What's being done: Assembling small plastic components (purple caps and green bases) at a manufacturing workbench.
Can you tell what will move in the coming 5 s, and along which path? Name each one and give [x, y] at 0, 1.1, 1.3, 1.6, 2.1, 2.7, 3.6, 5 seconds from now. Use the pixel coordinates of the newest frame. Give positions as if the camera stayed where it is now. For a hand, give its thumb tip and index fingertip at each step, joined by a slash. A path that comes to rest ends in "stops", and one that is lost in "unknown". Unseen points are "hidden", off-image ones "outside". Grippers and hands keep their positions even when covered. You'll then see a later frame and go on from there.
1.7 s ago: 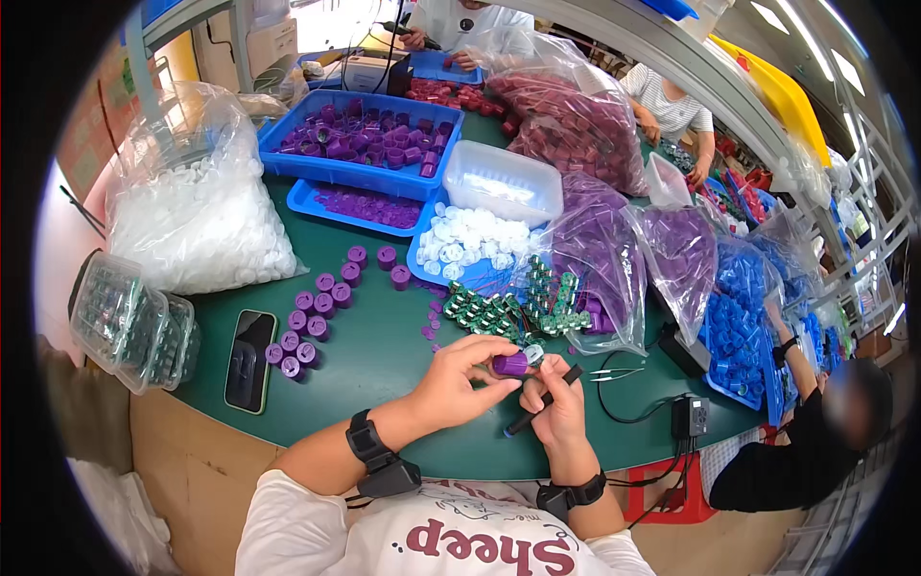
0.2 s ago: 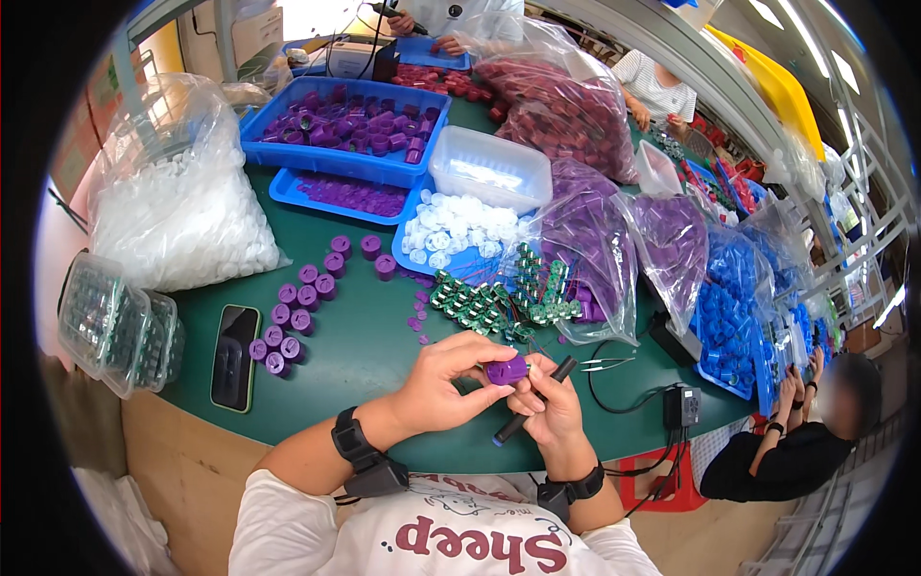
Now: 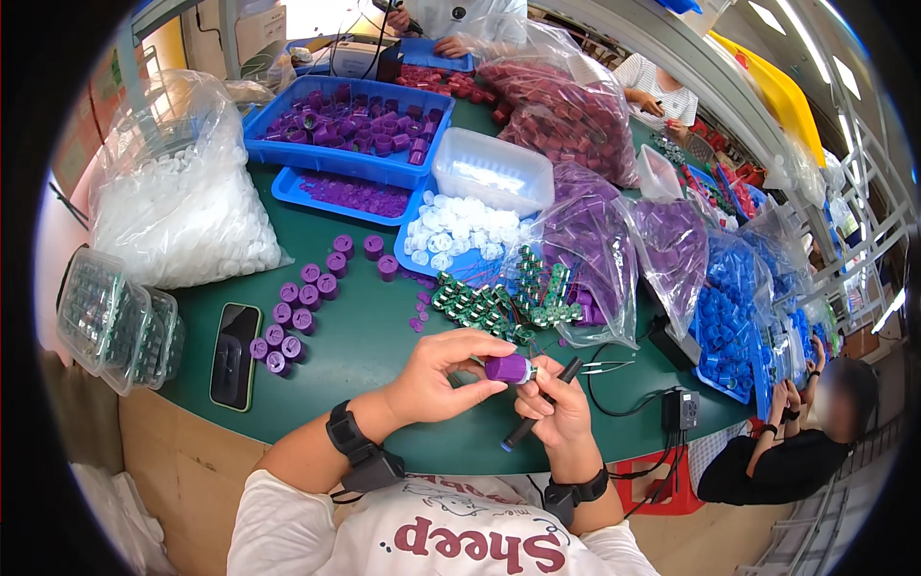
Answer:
purple cylindrical cap: [505, 369] [510, 386] [509, 382] [507, 373] [485, 351] [476, 347] [501, 377] [482, 352]
black rod tool: [541, 405] [535, 405] [533, 404] [540, 403] [547, 399] [535, 397] [525, 396] [528, 388]
green circuit base with white disc: [530, 372] hidden hidden [530, 371] [523, 362] [503, 360] hidden [509, 359]
left hand: [498, 387]/[512, 349] [511, 400]/[524, 366] [510, 401]/[520, 365] [500, 394]/[514, 355] [479, 368]/[488, 326] [463, 363]/[480, 318] [502, 385]/[521, 357] [472, 365]/[490, 330]
right hand: [544, 369]/[534, 367] [541, 371]/[534, 380] [541, 370]/[533, 379] [543, 365]/[531, 366] [548, 359]/[540, 363] [525, 356]/[523, 363] [526, 361]/[508, 362] [520, 365]/[514, 363]

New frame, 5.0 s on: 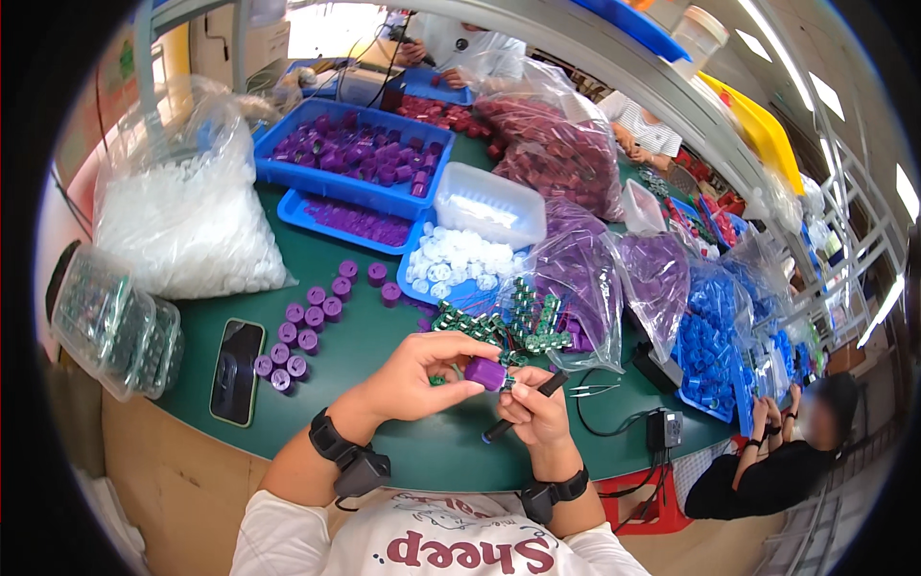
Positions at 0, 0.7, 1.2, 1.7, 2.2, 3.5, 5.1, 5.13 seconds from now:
purple cylindrical cap: [485, 374] [492, 373] [496, 375] [496, 382] [499, 384] [493, 404] [459, 375] [460, 377]
left hand: [476, 386]/[493, 354] [479, 384]/[492, 351] [481, 390]/[494, 353] [480, 397]/[492, 362] [487, 402]/[500, 365] [509, 416]/[517, 385] [458, 350]/[469, 367] [462, 350]/[470, 370]

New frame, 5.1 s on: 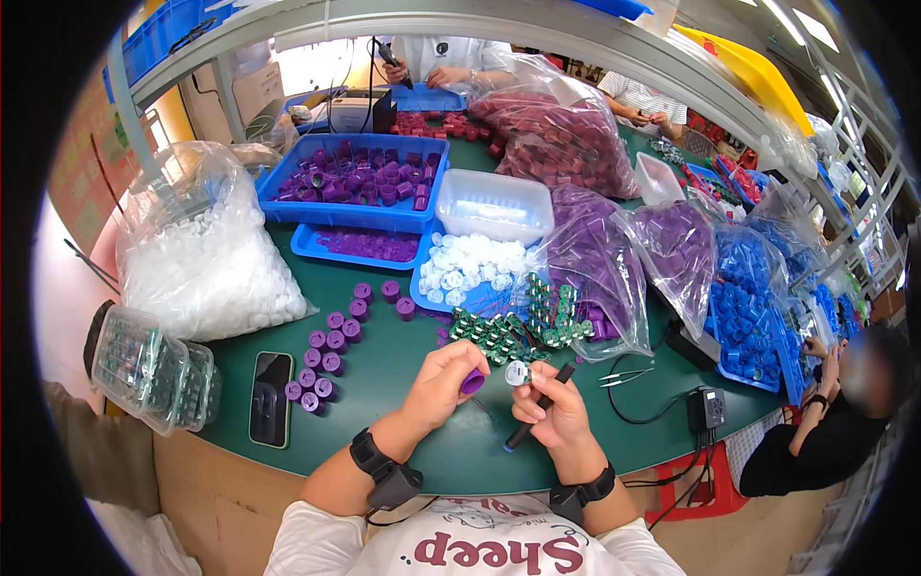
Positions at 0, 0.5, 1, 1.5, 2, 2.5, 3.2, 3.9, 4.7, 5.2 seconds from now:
purple cylindrical cap: [472, 382] [481, 393] [471, 383] [478, 386] [478, 387] [474, 390] [478, 424] stops
purple cylindrical cap: [406, 308] [406, 308] [406, 308] [406, 308] [406, 308] [406, 308] [456, 342] [519, 382] [518, 390] [524, 395]
black rod tool: [540, 408] [538, 409] [536, 409] [550, 404] [537, 409] [564, 405] [572, 409] [566, 412] [563, 413] [555, 417]
green circuit base with white disc: [517, 373] [512, 384] [513, 383] [514, 389] [513, 381] [544, 372] [555, 377] [539, 384] hidden hidden
left hand: [475, 354]/[486, 372] [503, 373]/[502, 390] [506, 380]/[504, 389] [510, 386]/[502, 395] [502, 374]/[505, 387] [488, 395]/[485, 386] [411, 311]/[395, 304] [508, 398]/[518, 365] [514, 407]/[521, 373] [528, 400]/[530, 378]
right hand: [539, 375]/[533, 381] [528, 388]/[522, 387] [531, 386]/[517, 383] [523, 392]/[514, 381] [531, 385]/[524, 382] [562, 379]/[559, 377] [572, 382]/[568, 383] [552, 389]/[545, 385] [545, 393]/[538, 389] [553, 387]/[534, 382]

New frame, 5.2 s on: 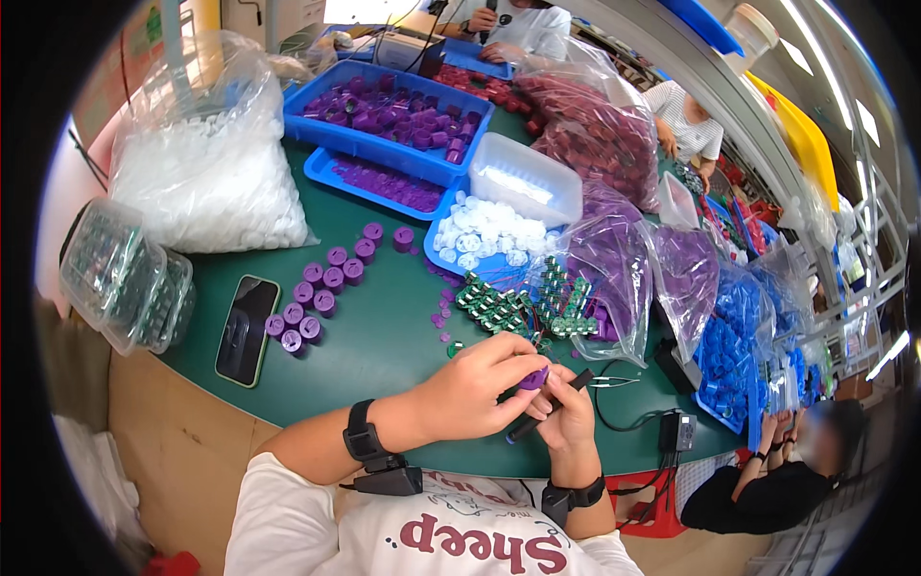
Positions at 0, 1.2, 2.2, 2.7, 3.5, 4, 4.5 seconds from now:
purple cylindrical cap: [532, 379] [533, 391] [511, 342] [496, 363] [495, 365] [512, 349] [479, 228]
black rod tool: [550, 406] [558, 403] [535, 358] [548, 364] [532, 363] [605, 347] [594, 369]
left hand: [534, 384]/[542, 362] [542, 399]/[547, 372] [506, 359]/[514, 338] [495, 382]/[506, 361] [497, 384]/[501, 365] [506, 361]/[503, 339] [472, 219]/[468, 219]
right hand: [554, 375]/[535, 367] [563, 387]/[535, 366] [521, 359]/[519, 345] [589, 341]/[552, 376] [559, 347]/[535, 374] [679, 343]/[618, 365] [648, 343]/[606, 371]

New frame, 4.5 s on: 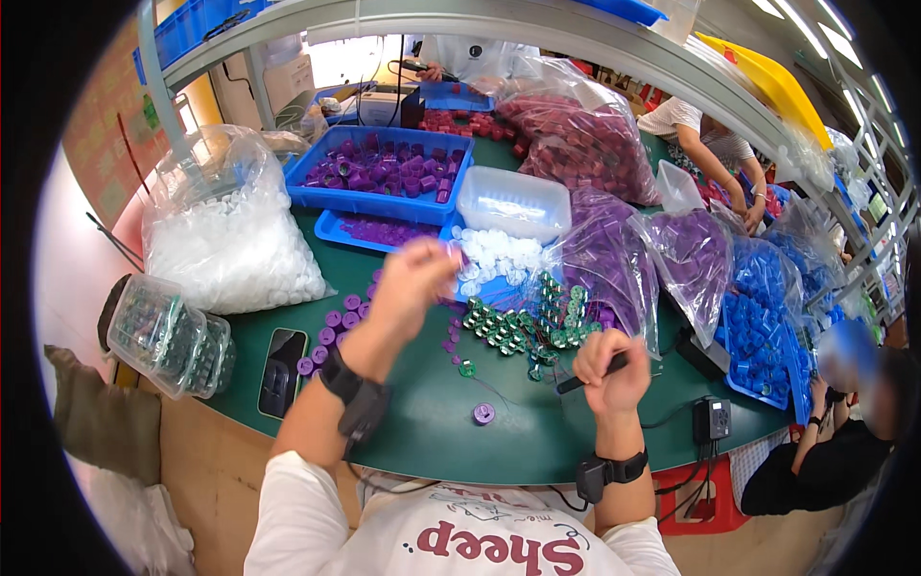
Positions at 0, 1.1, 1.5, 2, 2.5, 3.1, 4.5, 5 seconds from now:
black rod tool: [594, 372] [515, 397] [557, 365] [539, 369] [565, 383] stops
round green circuit base: [466, 370] [511, 361] [528, 357] [525, 360] [523, 364] [537, 365] [533, 371] [526, 368]
white plastic disc: hidden hidden [504, 340] [503, 391] [504, 381] [513, 355] [513, 355] [517, 362]
left hand: [455, 251]/[453, 251] [462, 264]/[456, 261] [499, 327]/[506, 325] [510, 369]/[510, 380] [509, 362]/[517, 375] [513, 359]/[517, 345] [512, 361]/[515, 346] [513, 374]/[519, 359]
right hand: [646, 338]/[608, 373] [513, 404]/[514, 390] [525, 365]/[534, 358] [502, 368]/[522, 363] [529, 372]/[527, 352] [548, 365]/[545, 362] [540, 364]/[541, 367] [535, 365]/[541, 371]

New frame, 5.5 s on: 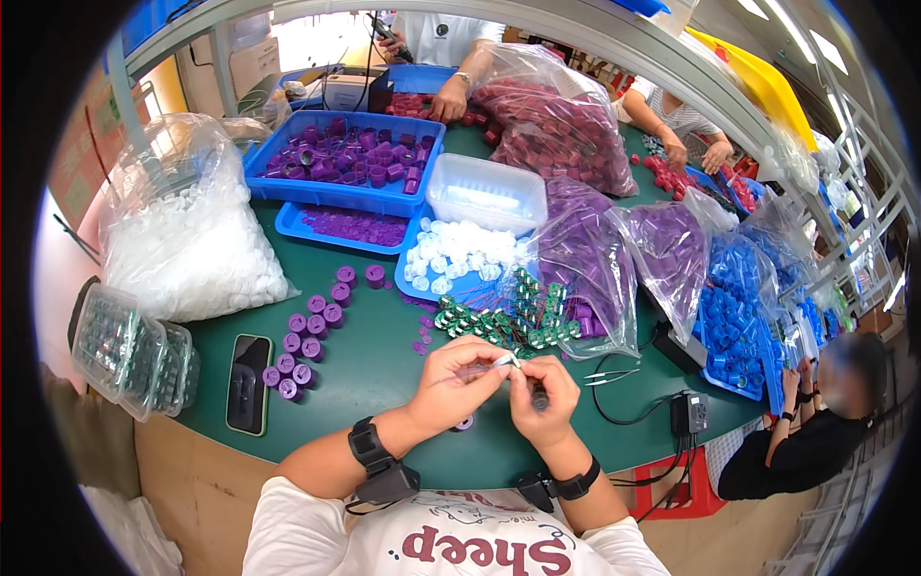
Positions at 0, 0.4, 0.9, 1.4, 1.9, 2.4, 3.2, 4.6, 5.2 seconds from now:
purple cylindrical cap: [465, 422] [465, 422] [465, 422] [515, 386] [517, 398] [532, 407] [530, 415] [472, 416] [473, 405]
black rod tool: [538, 395] [532, 403] [571, 406] [567, 414] [558, 417] [559, 420] [552, 436] [492, 407] [557, 377]
round green circuit base: [514, 363] [518, 376] [553, 380] [538, 394] hidden hidden hidden hidden [476, 401]
white plastic disc: [505, 359] [514, 376] [551, 379] [531, 391] hidden hidden hidden hidden hidden
left hand: [502, 376]/[511, 355] [496, 395]/[515, 371] [462, 437]/[469, 399] [496, 399]/[510, 365] [506, 417]/[518, 380] [540, 418]/[545, 392] [538, 429]/[538, 401] [486, 426]/[482, 413] [477, 413]/[479, 391]
right hand: [512, 371]/[524, 362] [529, 372]/[518, 371] [569, 387]/[564, 383] [550, 397]/[543, 392] [539, 399]/[531, 397] [560, 393]/[543, 400] [588, 414]/[541, 410] [501, 402]/[507, 420] [582, 368]/[564, 394]

